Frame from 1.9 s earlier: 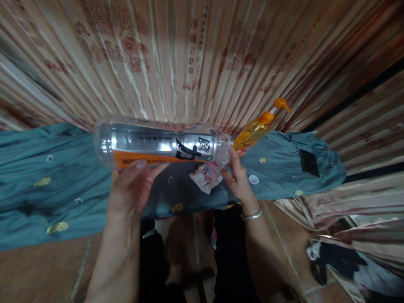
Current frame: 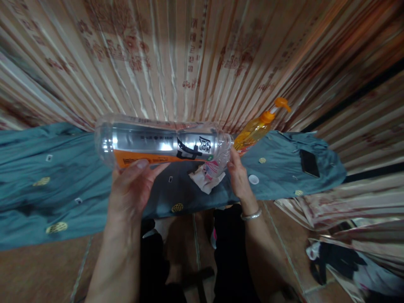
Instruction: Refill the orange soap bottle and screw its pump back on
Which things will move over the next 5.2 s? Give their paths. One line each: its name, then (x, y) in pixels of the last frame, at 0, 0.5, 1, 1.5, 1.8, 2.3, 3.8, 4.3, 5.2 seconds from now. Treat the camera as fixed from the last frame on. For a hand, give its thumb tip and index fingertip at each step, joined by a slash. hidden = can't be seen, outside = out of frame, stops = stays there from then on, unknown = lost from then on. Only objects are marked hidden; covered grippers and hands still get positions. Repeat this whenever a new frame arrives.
right hand: (227, 161)/(225, 144) (209, 167)/(224, 145) (211, 165)/(224, 145) stops

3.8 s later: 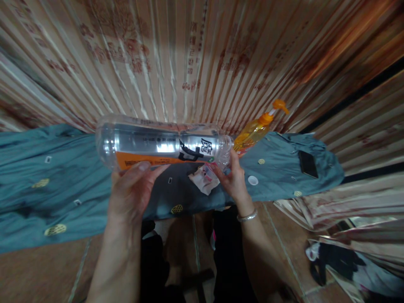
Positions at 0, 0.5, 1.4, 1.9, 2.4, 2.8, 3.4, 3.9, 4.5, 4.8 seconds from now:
large clear plastic bottle with silver and orange label: (164, 145) (164, 145) (165, 144) (164, 145) (167, 145) (170, 147) (171, 147) (174, 148) (172, 147) (171, 146)
left hand: (155, 159)/(133, 132) (155, 159)/(133, 134) (157, 159)/(134, 136) (157, 158)/(134, 135) (155, 158)/(138, 139) (153, 160)/(141, 152) (152, 160)/(137, 144) unknown

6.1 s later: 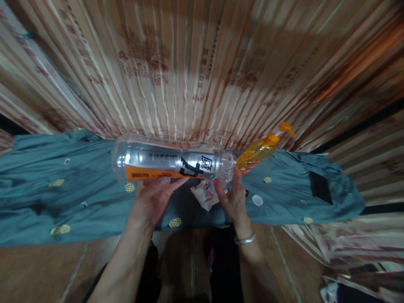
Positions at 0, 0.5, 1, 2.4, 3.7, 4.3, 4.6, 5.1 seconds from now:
large clear plastic bottle with silver and orange label: (174, 161) (171, 159) (172, 159) (162, 162) stops

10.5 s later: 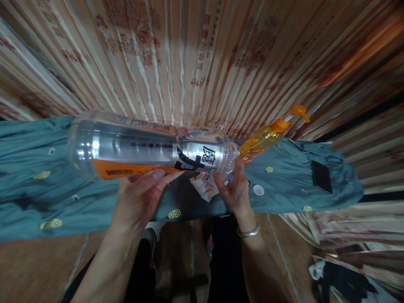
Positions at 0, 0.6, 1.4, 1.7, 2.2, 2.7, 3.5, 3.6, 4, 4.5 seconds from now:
left hand: (172, 166)/(155, 152) (171, 167)/(155, 153) (174, 167)/(153, 149) (173, 170)/(154, 159) (172, 170)/(152, 163) (172, 167)/(153, 150) (173, 168)/(154, 152) (172, 167)/(154, 151) (175, 168)/(153, 156) (174, 167)/(155, 151)

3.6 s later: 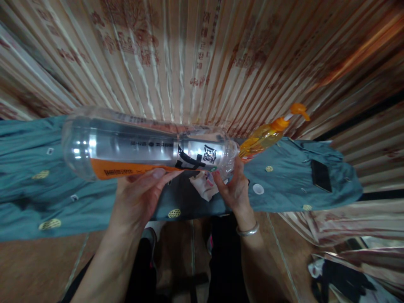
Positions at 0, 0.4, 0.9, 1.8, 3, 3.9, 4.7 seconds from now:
left hand: (172, 166)/(154, 150) (174, 167)/(152, 155) (173, 166)/(155, 151) (171, 168)/(152, 142) (173, 165)/(149, 134) (167, 156)/(151, 148) (168, 156)/(151, 132)

